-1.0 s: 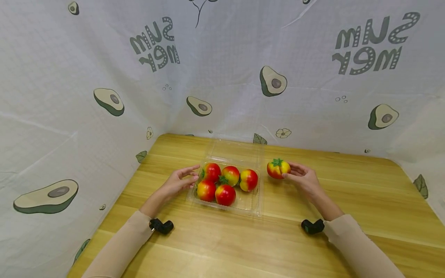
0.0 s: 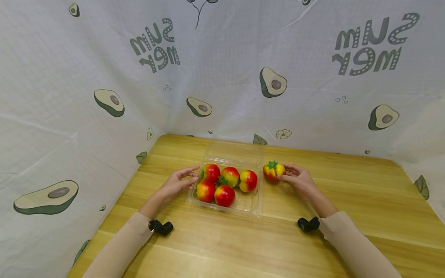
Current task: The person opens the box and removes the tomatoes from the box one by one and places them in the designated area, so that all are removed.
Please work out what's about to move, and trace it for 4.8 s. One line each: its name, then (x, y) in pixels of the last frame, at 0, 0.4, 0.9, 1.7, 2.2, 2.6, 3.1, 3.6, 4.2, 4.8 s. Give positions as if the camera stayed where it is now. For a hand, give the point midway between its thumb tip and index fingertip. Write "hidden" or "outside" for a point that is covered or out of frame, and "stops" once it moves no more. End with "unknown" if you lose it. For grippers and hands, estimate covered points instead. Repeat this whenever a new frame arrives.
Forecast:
right hand: (289, 171) (290, 172) (291, 174) (294, 176) (295, 177) (294, 177) (298, 175) (299, 169) (286, 170) (269, 178)

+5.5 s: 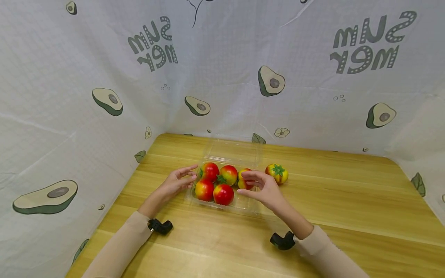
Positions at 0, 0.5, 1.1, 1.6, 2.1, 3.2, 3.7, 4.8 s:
red and yellow tomato: (223, 195) (223, 195) (223, 195) (224, 193) (224, 193) (225, 193) (226, 193) (233, 186)
right hand: (249, 184) (238, 187) (230, 191) (228, 193) (228, 194) (230, 195) (232, 193) (241, 186)

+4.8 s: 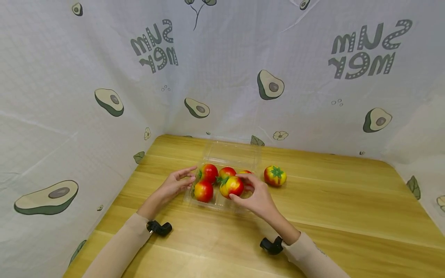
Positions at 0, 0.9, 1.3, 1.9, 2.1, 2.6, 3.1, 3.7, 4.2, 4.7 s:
red and yellow tomato: (232, 187) (248, 180) (255, 180) (269, 174) (272, 173) (283, 171) (290, 170) (297, 169) (300, 170) (301, 171)
right hand: (241, 188) (260, 181) (267, 180) (282, 174) (286, 174) (296, 172) (302, 172) (310, 171) (314, 171) (315, 172)

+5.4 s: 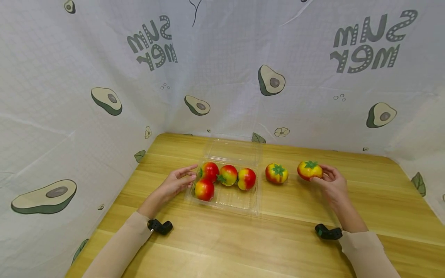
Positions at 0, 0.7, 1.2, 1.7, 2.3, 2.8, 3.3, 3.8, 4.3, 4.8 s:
red and yellow tomato: (310, 171) (315, 174) (318, 175) (318, 177) (316, 177) stops
right hand: (324, 172) (329, 176) (332, 177) (332, 178) (330, 181) (329, 182) (329, 182) (330, 180) (331, 171) (321, 165)

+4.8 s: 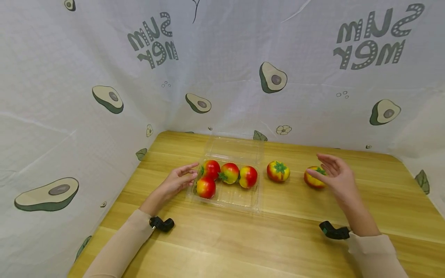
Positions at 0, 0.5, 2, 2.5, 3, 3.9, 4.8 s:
right hand: (323, 163) (294, 166) (226, 182) (216, 184) (212, 186) stops

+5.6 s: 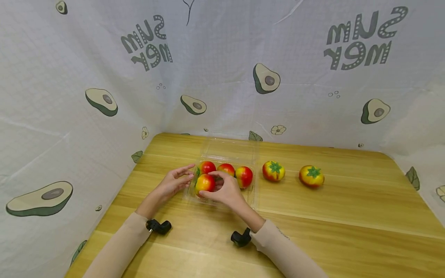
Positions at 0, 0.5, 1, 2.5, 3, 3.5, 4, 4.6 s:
red and yellow tomato: (205, 185) (211, 184) (217, 186) (244, 181) (258, 179) (274, 177) (290, 174) (299, 175)
right hand: (211, 184) (218, 183) (226, 185) (257, 182) (273, 179) (289, 180) (306, 178) (315, 178)

